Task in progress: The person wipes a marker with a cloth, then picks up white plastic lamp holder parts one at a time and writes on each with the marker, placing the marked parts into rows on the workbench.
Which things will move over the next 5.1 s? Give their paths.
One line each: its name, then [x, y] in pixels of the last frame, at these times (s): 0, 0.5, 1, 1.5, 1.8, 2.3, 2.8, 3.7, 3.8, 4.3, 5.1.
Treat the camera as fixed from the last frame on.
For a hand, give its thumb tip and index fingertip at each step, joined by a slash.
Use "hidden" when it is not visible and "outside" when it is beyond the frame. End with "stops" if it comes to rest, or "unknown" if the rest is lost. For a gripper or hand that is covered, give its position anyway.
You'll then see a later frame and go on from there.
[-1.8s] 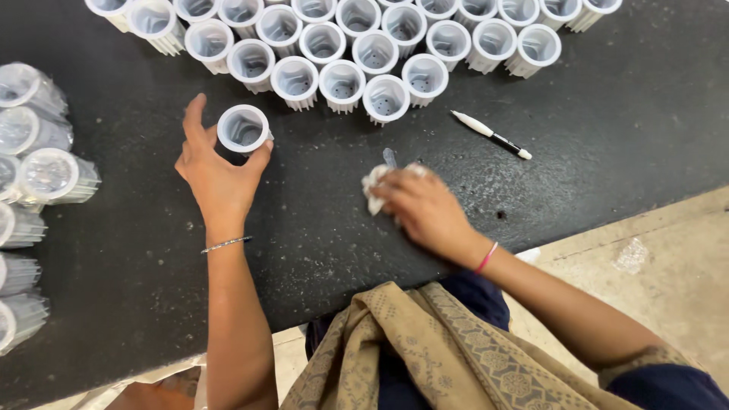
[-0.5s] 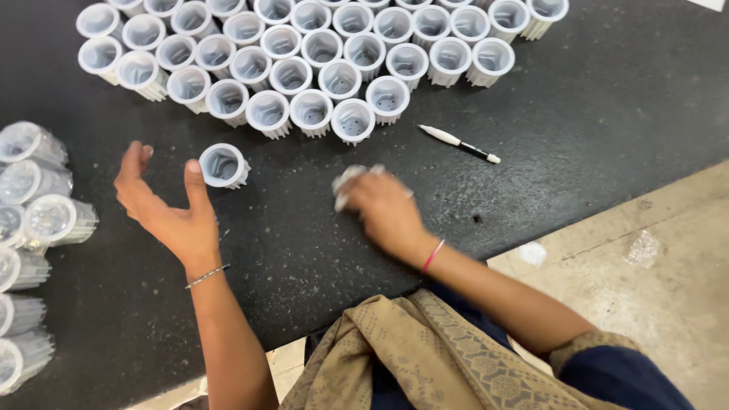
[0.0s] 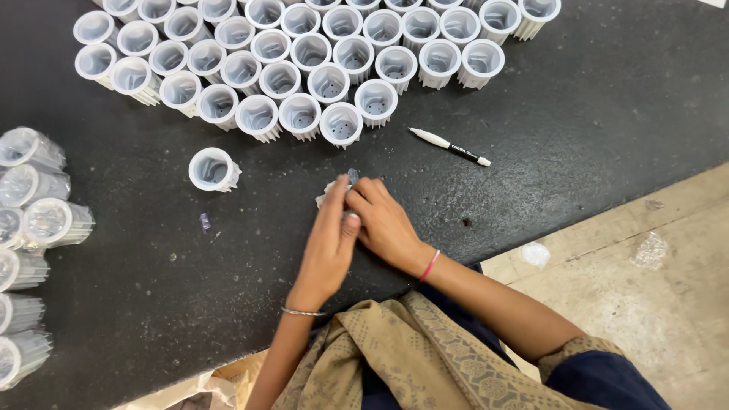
crumpled off-white cloth: [330, 194] [374, 202] [337, 190] [285, 191] [312, 194] [339, 164] [330, 195] [311, 206] [327, 189] [286, 204] [248, 246]
left hand: [356, 215]/[343, 177] [380, 215]/[385, 191] [341, 190]/[335, 173] [297, 207]/[306, 181] [302, 217]/[330, 182] [224, 239]/[263, 178] [259, 244]/[285, 186] [331, 250]/[273, 196] [304, 246]/[250, 205] [254, 266]/[220, 235] [300, 287]/[288, 280]
right hand: [349, 221]/[344, 198] [452, 153]/[447, 143] [415, 181]/[409, 172] [295, 224]/[272, 200] [305, 174]/[321, 180] [363, 114]/[333, 138] [316, 148]/[321, 172] [303, 153]/[299, 181] [322, 142]/[315, 172] [290, 155]/[277, 181] [231, 244]/[224, 237]

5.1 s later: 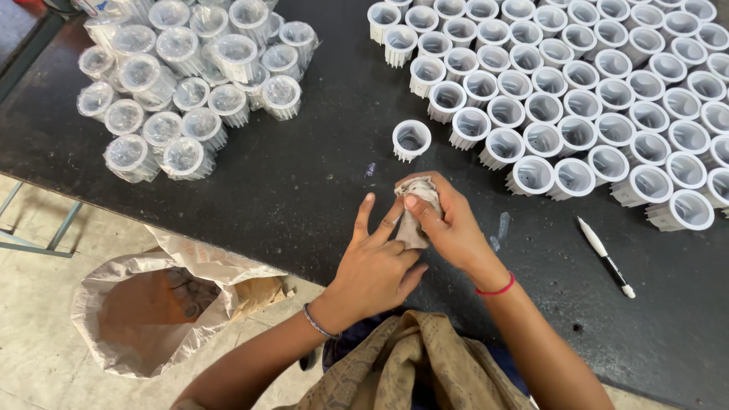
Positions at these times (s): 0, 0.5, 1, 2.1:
crumpled off-white cloth: [416, 210] [426, 216] [435, 221] [338, 184]
left hand: [420, 269]/[411, 257] [425, 273]/[420, 256] [425, 278]/[424, 257] [347, 209]/[336, 167]
right hand: [409, 199]/[401, 190] [430, 199]/[417, 190] [433, 199]/[417, 195] [382, 181]/[336, 174]

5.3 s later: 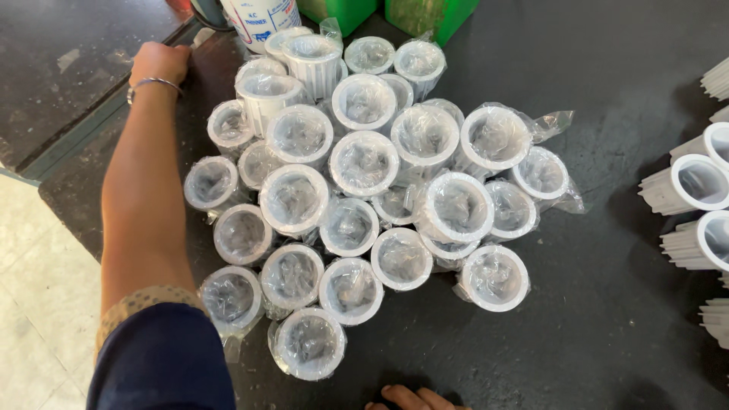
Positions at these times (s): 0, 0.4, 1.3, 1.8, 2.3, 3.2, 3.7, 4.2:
crumpled off-white cloth: [200, 39] [176, 48] stops
left hand: [197, 36]/[169, 48] outside/[171, 12] unknown
right hand: outside/[376, 407] outside/[373, 404] outside outside unknown

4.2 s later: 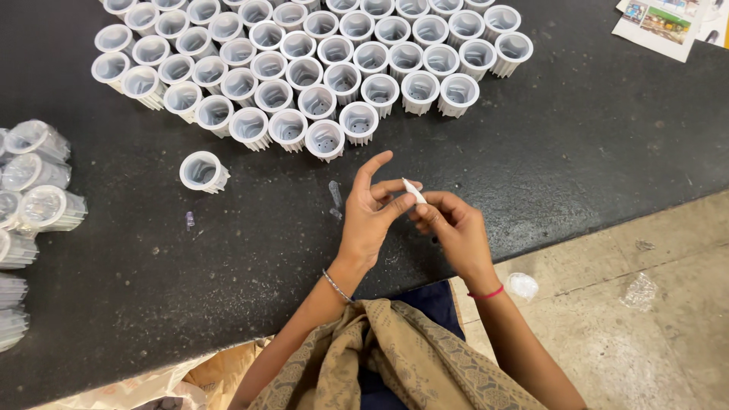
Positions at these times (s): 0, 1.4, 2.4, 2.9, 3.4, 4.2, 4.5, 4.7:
white ribbed plastic lamp holder: [204, 172] [204, 172] [220, 172] [224, 170] [220, 172] [213, 178] stops
black and white marker: [423, 205] [327, 114] [268, 127] [203, 118] [191, 130] [193, 148] stops
left hand: [414, 199]/[393, 156] [224, 179]/[150, 148] [165, 159]/[218, 146] [166, 166]/[221, 147] [158, 168]/[216, 149] [155, 173]/[212, 153] stops
right hand: [422, 207]/[417, 200] [294, 123]/[295, 117] [213, 148]/[217, 137] [181, 146]/[184, 137] [181, 160]/[170, 150] [192, 170]/[180, 163] stops

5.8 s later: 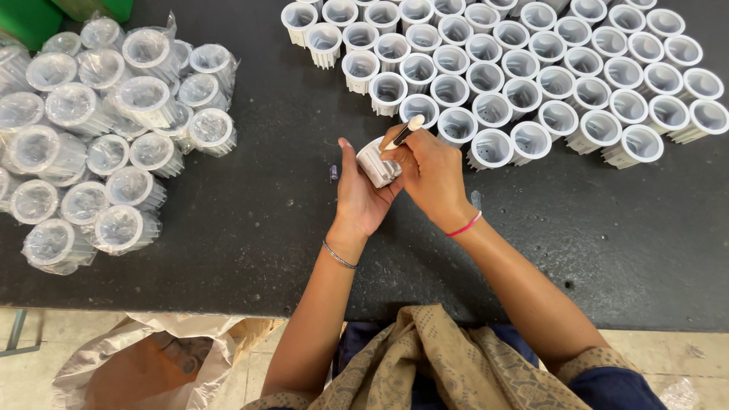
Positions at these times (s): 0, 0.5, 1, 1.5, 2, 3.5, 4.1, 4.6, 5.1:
black and white marker: [400, 137] [394, 143] [392, 139] [386, 144] [390, 144] [394, 139] [396, 145] [403, 120] [406, 125]
right hand: [396, 149]/[397, 147] [396, 151]/[389, 144] [395, 150]/[388, 140] [384, 151]/[384, 143] [390, 151]/[386, 144] [387, 150]/[383, 148] [387, 149]/[383, 144] [384, 146]/[386, 132] [391, 147]/[392, 135]

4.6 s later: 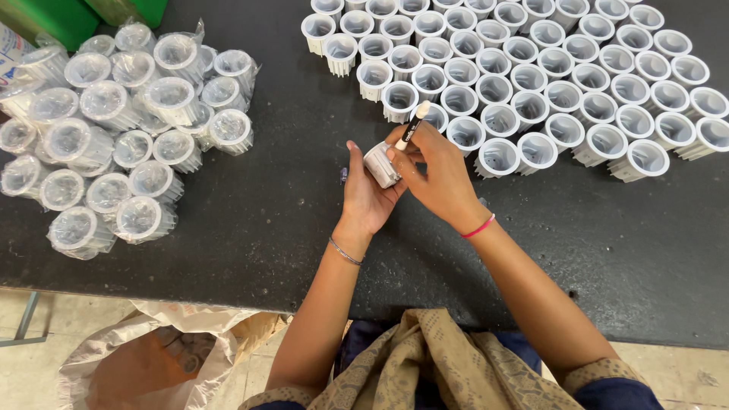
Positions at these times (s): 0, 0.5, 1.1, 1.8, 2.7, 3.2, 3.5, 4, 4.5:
white ribbed plastic lamp holder: [383, 165] [385, 163] [385, 164] [385, 165] [384, 165] [388, 163] [393, 164] stops
black and white marker: [410, 129] [413, 134] [410, 138] [405, 146] [402, 143] [439, 117] [450, 118] [448, 123] [440, 130]
right hand: [391, 153]/[393, 139] [397, 154]/[399, 143] [396, 153]/[399, 144] [397, 150]/[395, 149] [395, 148]/[395, 146] [415, 133]/[414, 130] [431, 126]/[424, 131] [440, 123]/[426, 135] [441, 122]/[430, 138]

